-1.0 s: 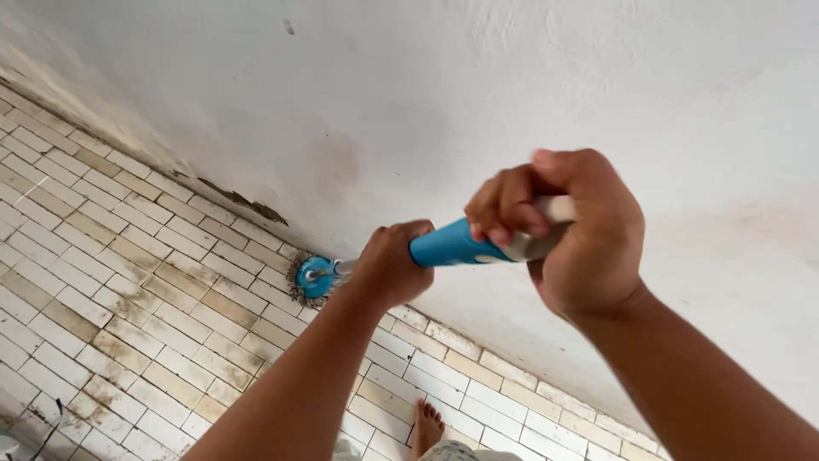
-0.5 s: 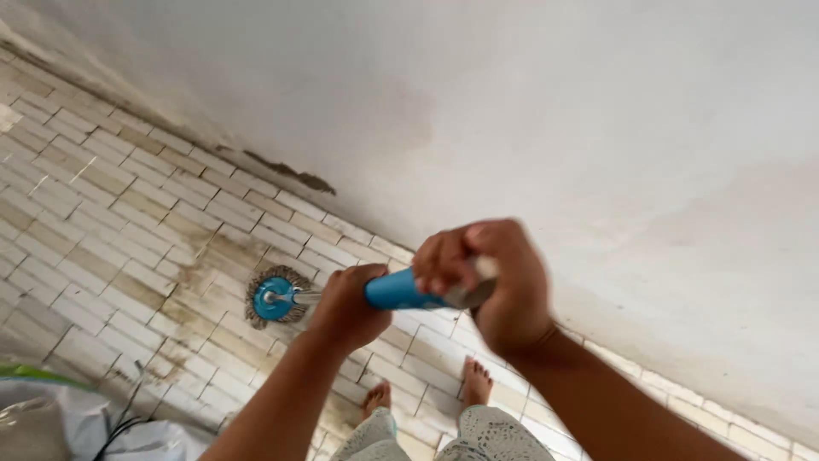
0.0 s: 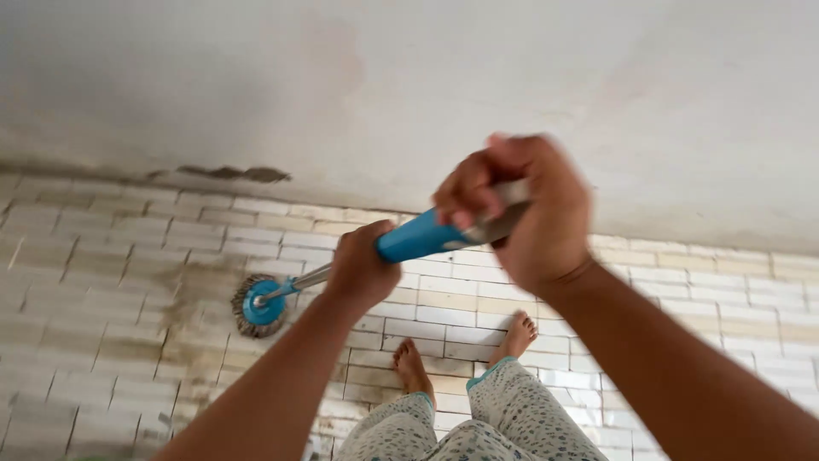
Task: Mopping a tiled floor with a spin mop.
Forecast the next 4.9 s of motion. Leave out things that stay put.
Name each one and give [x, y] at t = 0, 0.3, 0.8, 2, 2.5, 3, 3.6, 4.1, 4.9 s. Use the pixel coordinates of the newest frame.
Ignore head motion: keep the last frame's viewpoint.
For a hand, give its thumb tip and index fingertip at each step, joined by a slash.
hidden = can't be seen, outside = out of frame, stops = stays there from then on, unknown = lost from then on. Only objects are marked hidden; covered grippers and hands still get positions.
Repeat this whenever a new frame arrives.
blue spin mop: [390, 246] [576, 211] [566, 240] [661, 250] [476, 220] [300, 229] [499, 164] [644, 192] [582, 203]
left hand: [389, 257]/[399, 245] [559, 229]/[569, 221] [538, 251]/[543, 244] [657, 271]/[638, 262] [464, 235]/[473, 230] [315, 248]/[318, 241] [483, 195]/[498, 191] [624, 221]/[620, 218] [574, 228]/[558, 215]
right hand: [504, 140]/[504, 206] outside outside/[772, 215] outside [624, 159]/[613, 187] [348, 158]/[337, 211] outside/[693, 85] outside [728, 112]/[721, 156]

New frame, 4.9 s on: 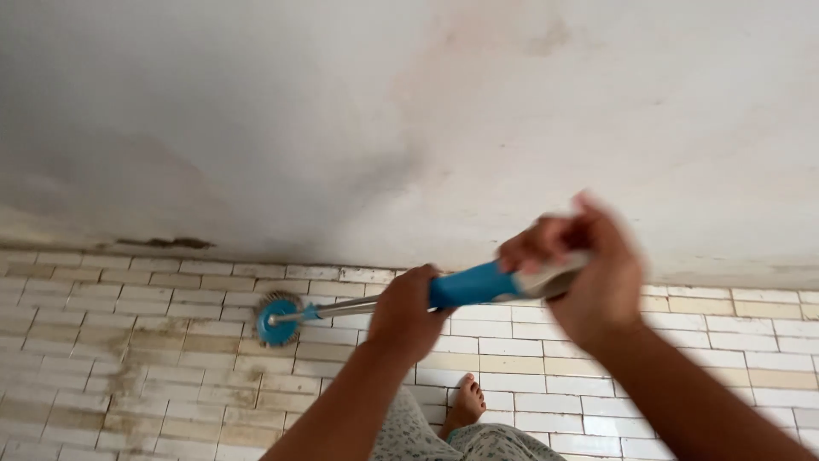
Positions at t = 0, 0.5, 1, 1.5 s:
blue spin mop: [440, 292] [532, 286] [272, 375] [412, 299]
left hand: [455, 306]/[440, 289] [532, 313]/[521, 285] [299, 381]/[299, 354] [446, 319]/[428, 293]
right hand: [588, 192]/[572, 256] [753, 147]/[737, 210] [348, 346]/[338, 383] [585, 139]/[561, 210]

